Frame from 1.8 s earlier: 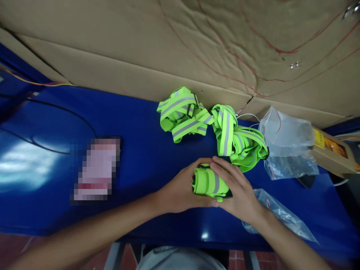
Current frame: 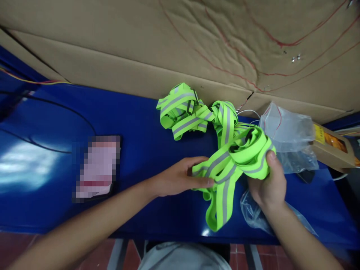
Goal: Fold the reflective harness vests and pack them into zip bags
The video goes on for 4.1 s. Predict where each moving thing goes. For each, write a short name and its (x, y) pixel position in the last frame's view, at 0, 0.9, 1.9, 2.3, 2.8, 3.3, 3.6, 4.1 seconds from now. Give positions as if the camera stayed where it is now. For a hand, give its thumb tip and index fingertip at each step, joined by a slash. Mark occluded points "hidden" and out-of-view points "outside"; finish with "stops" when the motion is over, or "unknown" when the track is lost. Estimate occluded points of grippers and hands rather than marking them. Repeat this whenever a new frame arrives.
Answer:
neon green reflective harness vest: (237, 165) (237, 155) (232, 158) (234, 159) (235, 159) (240, 156) (229, 163) (208, 193)
left hand: (217, 181)/(216, 171) (202, 163)/(205, 155) (199, 168)/(206, 149) (193, 156)/(198, 149) (185, 149)/(196, 143) (208, 164)/(203, 161) (213, 180)/(214, 153) (213, 190)/(218, 169)
right hand: (266, 150)/(250, 147) (266, 142)/(252, 142) (259, 143)/(248, 143) (262, 142)/(249, 141) (266, 142)/(252, 138) (265, 141)/(253, 137) (252, 147)/(241, 144) (215, 180)/(214, 176)

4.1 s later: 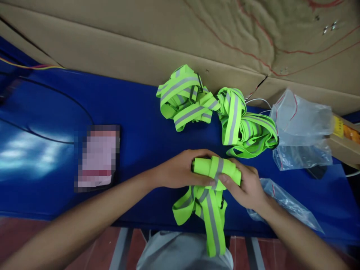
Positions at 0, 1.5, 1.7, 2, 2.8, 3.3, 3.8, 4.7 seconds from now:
neon green reflective harness vest: (211, 187) (192, 121) (190, 121) (186, 119) (190, 133) (196, 140) (191, 128) (184, 118)
left hand: (218, 185)/(224, 162) (169, 105)/(177, 96) (167, 105)/(176, 96) (161, 101)/(172, 87) (159, 103)/(170, 83) (169, 114)/(178, 100) (171, 108)/(176, 85) (174, 105)/(167, 76)
right hand: (219, 174)/(218, 170) (233, 170)/(229, 151) (232, 167)/(229, 153) (233, 166)/(230, 151) (248, 150)/(236, 173) (242, 181)/(229, 166) (247, 152)/(242, 150) (225, 168)/(228, 151)

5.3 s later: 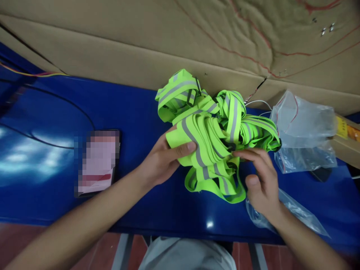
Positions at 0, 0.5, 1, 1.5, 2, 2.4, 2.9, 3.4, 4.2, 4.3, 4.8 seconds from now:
neon green reflective harness vest: (208, 152) (209, 166) (220, 182) (225, 183) (225, 178) (219, 182) (228, 172) (232, 170) (228, 175) stops
left hand: (197, 142)/(198, 126) (207, 152)/(204, 135) (205, 177)/(228, 157) (209, 193)/(240, 179) (215, 175)/(217, 134) (210, 174)/(225, 147) (206, 169)/(202, 165) (209, 173)/(219, 149) (221, 183)/(212, 156) (223, 191)/(223, 154) (223, 180)/(220, 160)
right hand: (245, 180)/(234, 155) (219, 187)/(210, 162) (221, 186)/(211, 172) (237, 178)/(213, 165) (234, 183)/(217, 164) (225, 186)/(210, 174) (242, 178)/(220, 163) (240, 183)/(226, 155) (231, 194)/(225, 162) (232, 197)/(222, 162) (229, 187)/(221, 158)

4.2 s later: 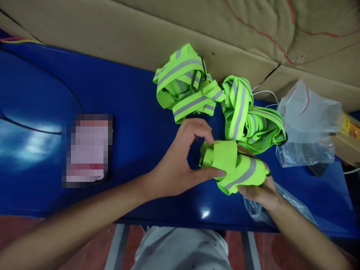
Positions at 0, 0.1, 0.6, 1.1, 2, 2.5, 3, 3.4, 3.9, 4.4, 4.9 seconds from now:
neon green reflective harness vest: (233, 168) (234, 170) (233, 168) (227, 169) (231, 170) (228, 168) (216, 164) (213, 163) (222, 189) (222, 188) (214, 182)
left hand: (227, 177)/(219, 147) (229, 186)/(232, 146) (229, 174)/(225, 153) (228, 188)/(229, 147) (236, 206)/(242, 170) (230, 202)/(237, 188) (224, 170)/(226, 148) (225, 172)/(217, 141) (232, 207)/(227, 169) (235, 205)/(228, 166) (232, 187)/(226, 157)
right hand: (235, 187)/(228, 154) (236, 191)/(226, 155) (233, 181)/(224, 150) unknown

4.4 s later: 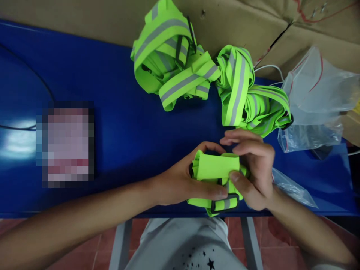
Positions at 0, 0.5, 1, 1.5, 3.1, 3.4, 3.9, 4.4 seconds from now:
neon green reflective harness vest: (217, 180) (208, 175) (211, 171) (209, 168) (197, 157) (203, 168) (205, 164) (197, 149)
clear plastic zip bag: (288, 189) (288, 189) (288, 189) (288, 189) (306, 144) (300, 150) (293, 144) (234, 84)
left hand: (231, 199)/(225, 155) (226, 182)/(222, 146) (227, 169)/(218, 147) (226, 169)/(216, 142) (187, 137)/(214, 129) (204, 165)/(226, 129) (218, 165)/(226, 137) (199, 134)/(204, 121)
right hand: (231, 172)/(227, 156) (206, 211)/(204, 176) (225, 217)/(219, 163) unknown

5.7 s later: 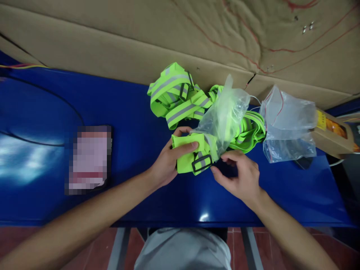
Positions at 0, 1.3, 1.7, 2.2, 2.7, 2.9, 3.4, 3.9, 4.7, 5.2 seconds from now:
neon green reflective harness vest: (195, 152) (194, 149) (196, 153) (194, 153) (193, 152) (193, 153) (197, 153) (211, 164) (205, 174) (215, 165)
clear plastic zip bag: (224, 119) (217, 111) (221, 117) (222, 116) (217, 117) (217, 118) (216, 112) (206, 111) (182, 126) (182, 124)
left hand: (201, 143)/(191, 133) (194, 136)/(191, 128) (196, 141)/(194, 131) (195, 140)/(191, 131) (192, 136)/(188, 128) (193, 137)/(190, 129) (201, 145)/(197, 126) (216, 185)/(210, 146) (212, 157)/(213, 147) (202, 147)/(206, 133)
right hand: (215, 165)/(222, 162) (220, 161)/(215, 169) (221, 164)/(226, 154) (224, 157)/(225, 162) (221, 162)/(221, 161) (221, 162)/(221, 157) (219, 163)/(209, 161) (217, 159)/(215, 149) (198, 185)/(203, 157) (207, 169)/(219, 148)

